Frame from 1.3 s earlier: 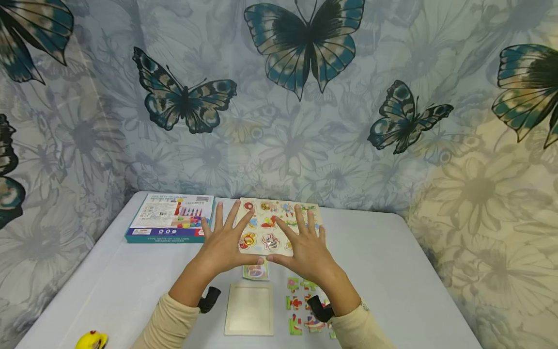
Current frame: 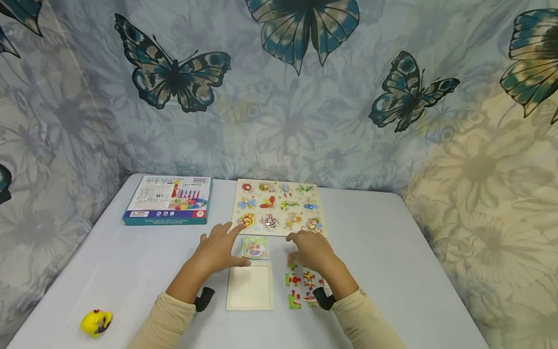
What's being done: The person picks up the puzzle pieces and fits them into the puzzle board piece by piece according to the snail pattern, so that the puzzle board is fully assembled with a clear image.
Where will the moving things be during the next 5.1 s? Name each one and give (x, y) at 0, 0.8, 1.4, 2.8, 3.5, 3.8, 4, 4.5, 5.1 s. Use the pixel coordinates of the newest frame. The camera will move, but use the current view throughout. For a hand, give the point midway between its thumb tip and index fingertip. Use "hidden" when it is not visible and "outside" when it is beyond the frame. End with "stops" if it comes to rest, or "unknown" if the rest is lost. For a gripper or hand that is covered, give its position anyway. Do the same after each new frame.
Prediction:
green corner puzzle piece with pink sun: (292, 261) (291, 260) (290, 260) (236, 269) stops
green edge puzzle piece with red tab: (308, 263) (308, 263) (308, 263) (308, 263) (308, 263) (307, 261) (306, 260) (305, 261) (295, 259)
left hand: (254, 244) (239, 280) (238, 282) unknown
right hand: (295, 248) (300, 260) (298, 260) (245, 270) (260, 266) (294, 262) (307, 265) (312, 265) (303, 264)

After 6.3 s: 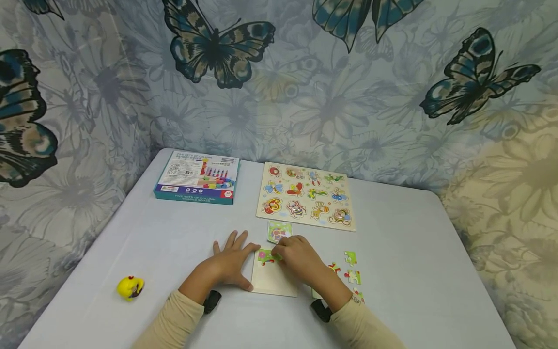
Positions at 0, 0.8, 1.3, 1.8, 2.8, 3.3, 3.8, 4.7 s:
green corner puzzle piece with white clouds: (350, 257) (350, 257) (352, 257) (353, 258) (327, 256) (289, 261) stops
right hand: (284, 260) (303, 259) (350, 261) (358, 263) (334, 259) (300, 263) (296, 261) (312, 263)

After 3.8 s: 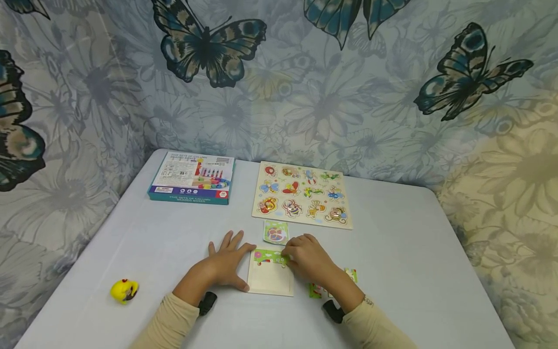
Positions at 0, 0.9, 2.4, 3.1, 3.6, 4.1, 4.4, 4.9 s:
green edge puzzle piece with red shell: hidden hidden (309, 265) (261, 268) stops
right hand: (292, 261) (309, 262) (317, 268) (270, 270) stops

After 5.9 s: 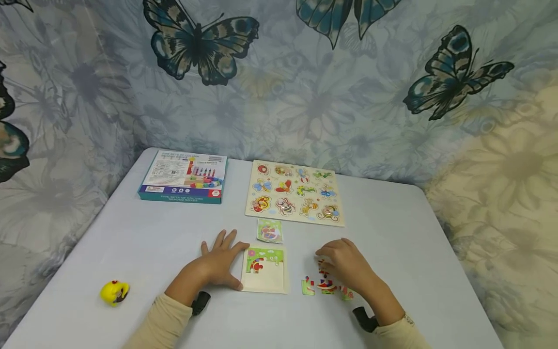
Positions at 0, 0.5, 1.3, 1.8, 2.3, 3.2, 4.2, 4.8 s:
red shell-spiral puzzle piece: (323, 266) (324, 268) (320, 264) (271, 267) (264, 266) stops
right hand: (326, 263) (333, 270) (329, 269) (281, 268) (273, 268) (306, 265) (352, 272) (346, 269)

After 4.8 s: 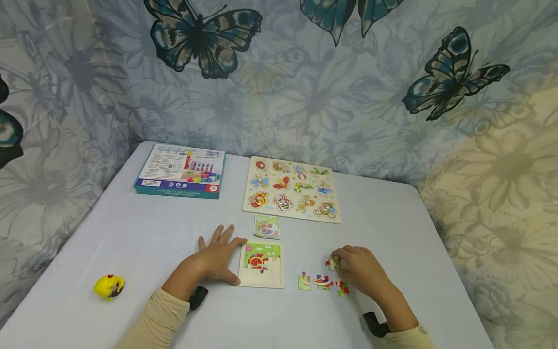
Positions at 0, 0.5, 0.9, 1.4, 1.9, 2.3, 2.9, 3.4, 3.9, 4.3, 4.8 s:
green puzzle piece with snail face: (334, 263) (283, 262) (276, 264) stops
light green L-shaped corner puzzle piece: (304, 281) (304, 281) (304, 281) (304, 281) (304, 281) (304, 281) (305, 281) (303, 279) (258, 275) (249, 274) (248, 274)
right hand: (342, 266) (295, 265) (284, 268) (283, 267) (287, 268) (312, 275) (315, 287) (313, 281) (269, 276) (258, 276) (257, 276)

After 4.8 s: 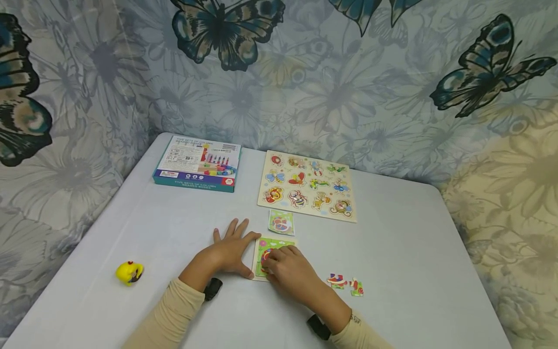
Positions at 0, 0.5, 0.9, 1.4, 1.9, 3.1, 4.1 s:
red and purple edge puzzle piece: (337, 281) (337, 281) (337, 281) (337, 280) (337, 281) (275, 269) (276, 271)
right hand: (272, 272) (293, 274) (330, 280) (347, 285) (346, 285) (283, 274) (340, 277)

